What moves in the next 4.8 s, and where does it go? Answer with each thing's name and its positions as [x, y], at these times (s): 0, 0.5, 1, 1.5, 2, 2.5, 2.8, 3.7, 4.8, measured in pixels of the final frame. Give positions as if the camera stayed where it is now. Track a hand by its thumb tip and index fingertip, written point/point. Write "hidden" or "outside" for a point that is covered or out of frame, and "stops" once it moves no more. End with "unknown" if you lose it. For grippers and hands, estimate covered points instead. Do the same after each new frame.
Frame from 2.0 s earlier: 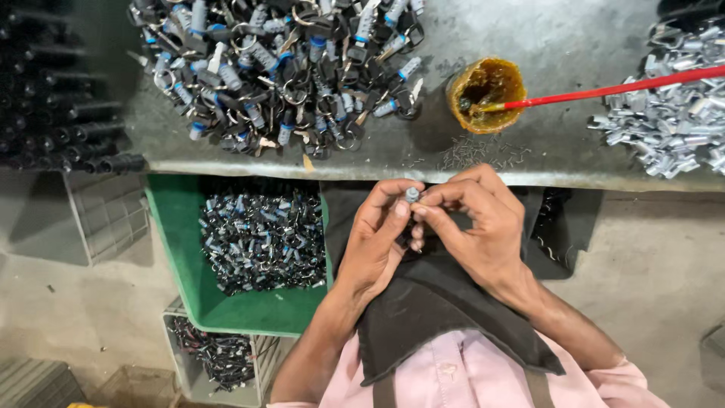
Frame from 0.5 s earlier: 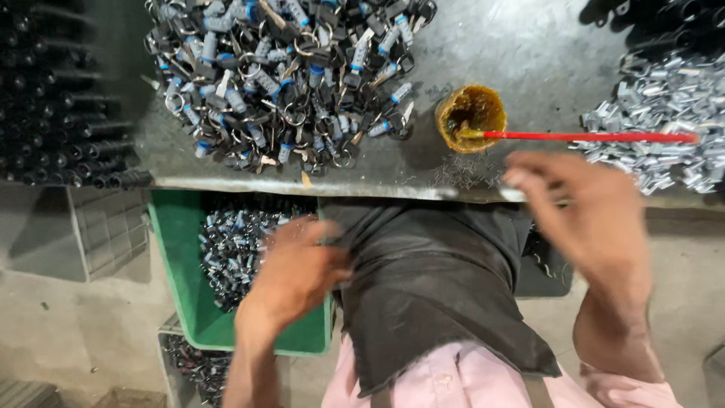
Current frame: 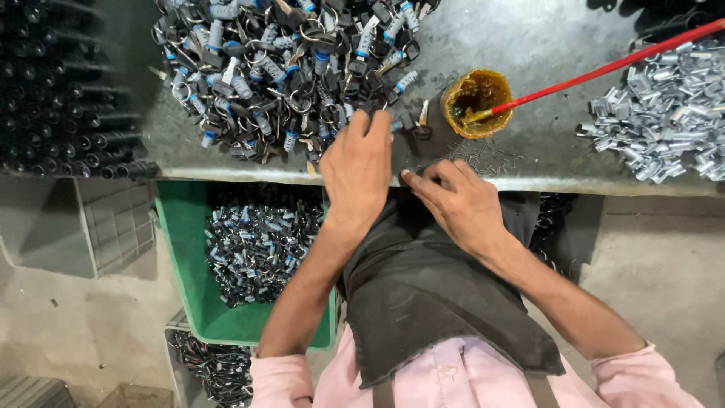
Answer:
red-handled brush: [595, 74] [595, 74] [595, 74] [595, 74] [595, 74] [595, 74] [595, 74] [598, 162] [607, 70]
grey lock cylinder with keys: [397, 126] [384, 203] [397, 196] [411, 187] [421, 190] [425, 193] [429, 204] [444, 150] hidden
left hand: [391, 135]/[384, 123] [405, 204]/[410, 200] [412, 198]/[410, 194] [407, 200]/[415, 182] [409, 198]/[427, 184] [415, 202]/[428, 190] [411, 210]/[426, 195] [422, 160]/[436, 153] [408, 94]/[390, 76]
right hand: [417, 195]/[407, 178] [436, 211]/[442, 202] [430, 205]/[437, 198] [425, 201]/[432, 194] [433, 204]/[442, 194] [433, 201]/[443, 192] [478, 183]/[504, 139] [585, 145]/[582, 144] [432, 199]/[430, 191]

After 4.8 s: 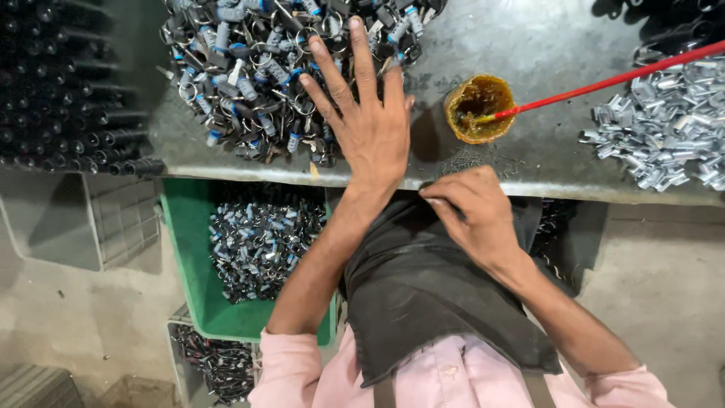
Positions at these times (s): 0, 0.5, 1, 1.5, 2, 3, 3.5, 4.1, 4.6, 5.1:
red-handled brush: [600, 84] [600, 84] [600, 84] [600, 84] [600, 84] [600, 84] [583, 109] [605, 160] [588, 77] [588, 77]
grey lock cylinder with keys: hidden [348, 140] [387, 165] [426, 190] [370, 213] [450, 206] [423, 208] [440, 157] hidden hidden
left hand: [409, 95]/[391, 78] [362, 134]/[354, 120] outside [435, 208]/[436, 180] [371, 220]/[384, 203] [436, 218]/[449, 204] [408, 213]/[411, 202] [419, 163]/[433, 158] [337, 160]/[319, 156] [383, 117]/[377, 101]
right hand: [431, 200]/[428, 192] [446, 198]/[455, 191] [447, 219]/[453, 212] [484, 208]/[474, 208] outside [462, 220]/[478, 211] [559, 103]/[563, 91] [607, 145]/[609, 142] [412, 206]/[406, 180] [395, 192]/[397, 187]

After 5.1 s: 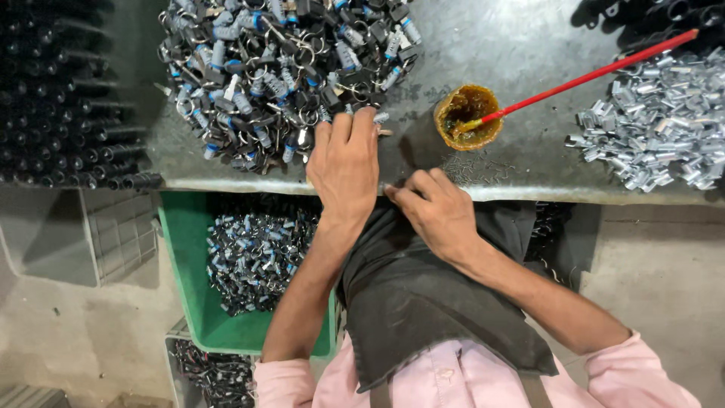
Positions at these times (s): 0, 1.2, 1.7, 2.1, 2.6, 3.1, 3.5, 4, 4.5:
red-handled brush: [578, 82] [578, 82] [578, 82] [584, 83] [575, 144] [562, 96] stops
grey lock cylinder with keys: [379, 118] [416, 205] [423, 212] [413, 184] [422, 153] hidden hidden hidden hidden
grey lock cylinder with keys: hidden hidden hidden hidden hidden hidden [369, 140] [385, 197] [398, 209]
left hand: [378, 127]/[371, 112] [403, 210]/[418, 200] [410, 215]/[428, 204] [401, 200]/[403, 186] [406, 165]/[417, 159] [341, 223]/[327, 215] [370, 153]/[361, 143] [379, 201]/[395, 202] [417, 211]/[408, 211]
right hand: [392, 199]/[394, 195] [432, 215]/[435, 208] [433, 222]/[447, 212] [540, 108]/[552, 84] [563, 145]/[563, 141] [468, 212]/[465, 192] [415, 207]/[408, 184] [425, 212]/[431, 201] [425, 224]/[428, 212]

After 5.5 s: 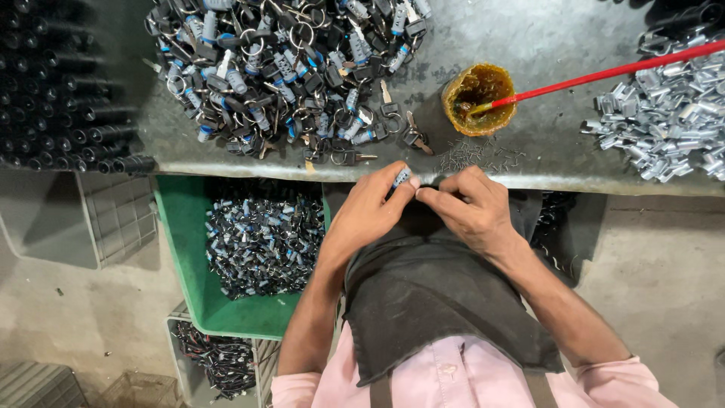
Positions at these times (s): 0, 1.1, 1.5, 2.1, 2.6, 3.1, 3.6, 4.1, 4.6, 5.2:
grey lock cylinder with keys: [402, 177] [397, 169] [413, 151] [294, 170] [294, 165] [262, 179] [269, 172] [286, 159] [341, 197] [435, 199]
black-headed keys on a ring: [415, 136] [415, 136] [419, 141] [450, 206] [449, 205] [443, 204] [447, 204] hidden hidden hidden
left hand: [414, 180]/[403, 185] [417, 172]/[410, 188] [405, 159]/[415, 123] [312, 161]/[292, 151] [306, 159]/[290, 156] [282, 166]/[281, 166] [294, 161]/[292, 160] [288, 162]/[294, 148] [345, 206]/[344, 182] [423, 208]/[434, 200]
right hand: [421, 193]/[413, 186] [423, 187]/[428, 191] [460, 186]/[468, 186] [470, 194]/[462, 199] [465, 196]/[459, 202] [460, 195]/[450, 197] [462, 195]/[453, 198] unknown

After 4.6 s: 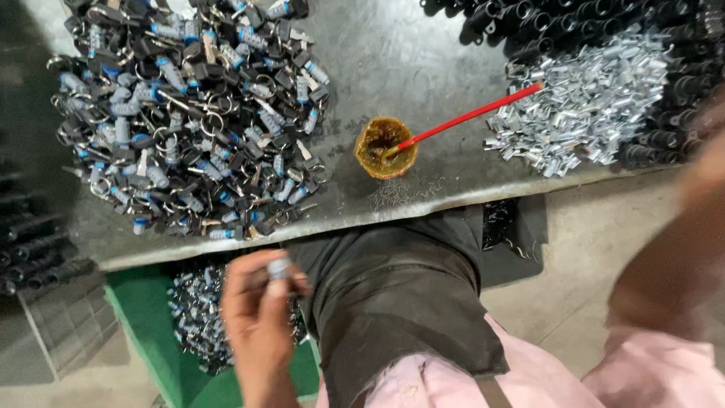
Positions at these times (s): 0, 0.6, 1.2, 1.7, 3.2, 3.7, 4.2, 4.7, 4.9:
red-handled brush: [462, 119] [462, 119] [462, 119] [488, 157] [463, 139] stops
grey lock cylinder with keys: [279, 269] [365, 250] [367, 272] [358, 215] hidden hidden hidden hidden hidden
grey lock cylinder with keys: [298, 195] [298, 195] [298, 195] [298, 195] [303, 196] [337, 254] [350, 248] [363, 248] [367, 259]
left hand: [284, 277]/[279, 254] [356, 262]/[366, 250] [353, 273]/[368, 257] [347, 231]/[352, 217] [297, 214]/[286, 205] [308, 256]/[338, 264] [332, 259]/[353, 236] [347, 265]/[362, 241] [345, 267]/[365, 242]
right hand: [590, 124]/[617, 114] [377, 259]/[387, 250] [396, 254]/[419, 205] [476, 153]/[477, 147] [354, 239]/[353, 232] [373, 245]/[374, 238] [370, 252]/[372, 244] [366, 262]/[371, 250] [377, 260]/[393, 223]

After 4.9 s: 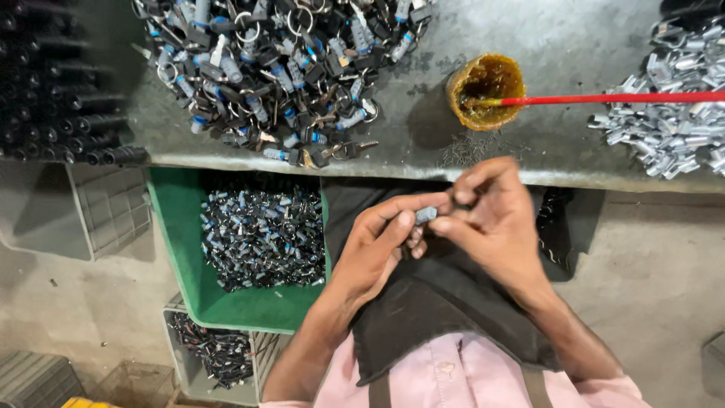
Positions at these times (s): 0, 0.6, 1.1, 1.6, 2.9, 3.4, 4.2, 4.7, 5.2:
red-handled brush: [598, 99] [626, 133] [626, 118] [610, 111] [610, 111] [610, 111] [610, 111] [610, 111] [628, 143]
grey lock cylinder with keys: [425, 215] [454, 149] [439, 159] hidden hidden hidden hidden hidden hidden
grey lock cylinder with keys: [276, 154] [276, 154] [276, 154] [290, 165] [422, 150] [409, 193] [427, 205] [436, 214] [449, 132]
left hand: [411, 215]/[436, 195] [431, 163]/[439, 151] [424, 169]/[443, 150] [291, 175]/[278, 154] [432, 151]/[418, 152] [401, 193]/[428, 179] [418, 220]/[427, 193] [423, 221]/[441, 196] [428, 143]/[439, 136]
right hand: [446, 217]/[477, 181] [614, 116]/[615, 109] [606, 117]/[600, 105] [441, 191]/[438, 167] [447, 174]/[457, 167] [452, 197]/[460, 191] [437, 217]/[445, 207] [458, 224]/[488, 174] [615, 125]/[617, 119]

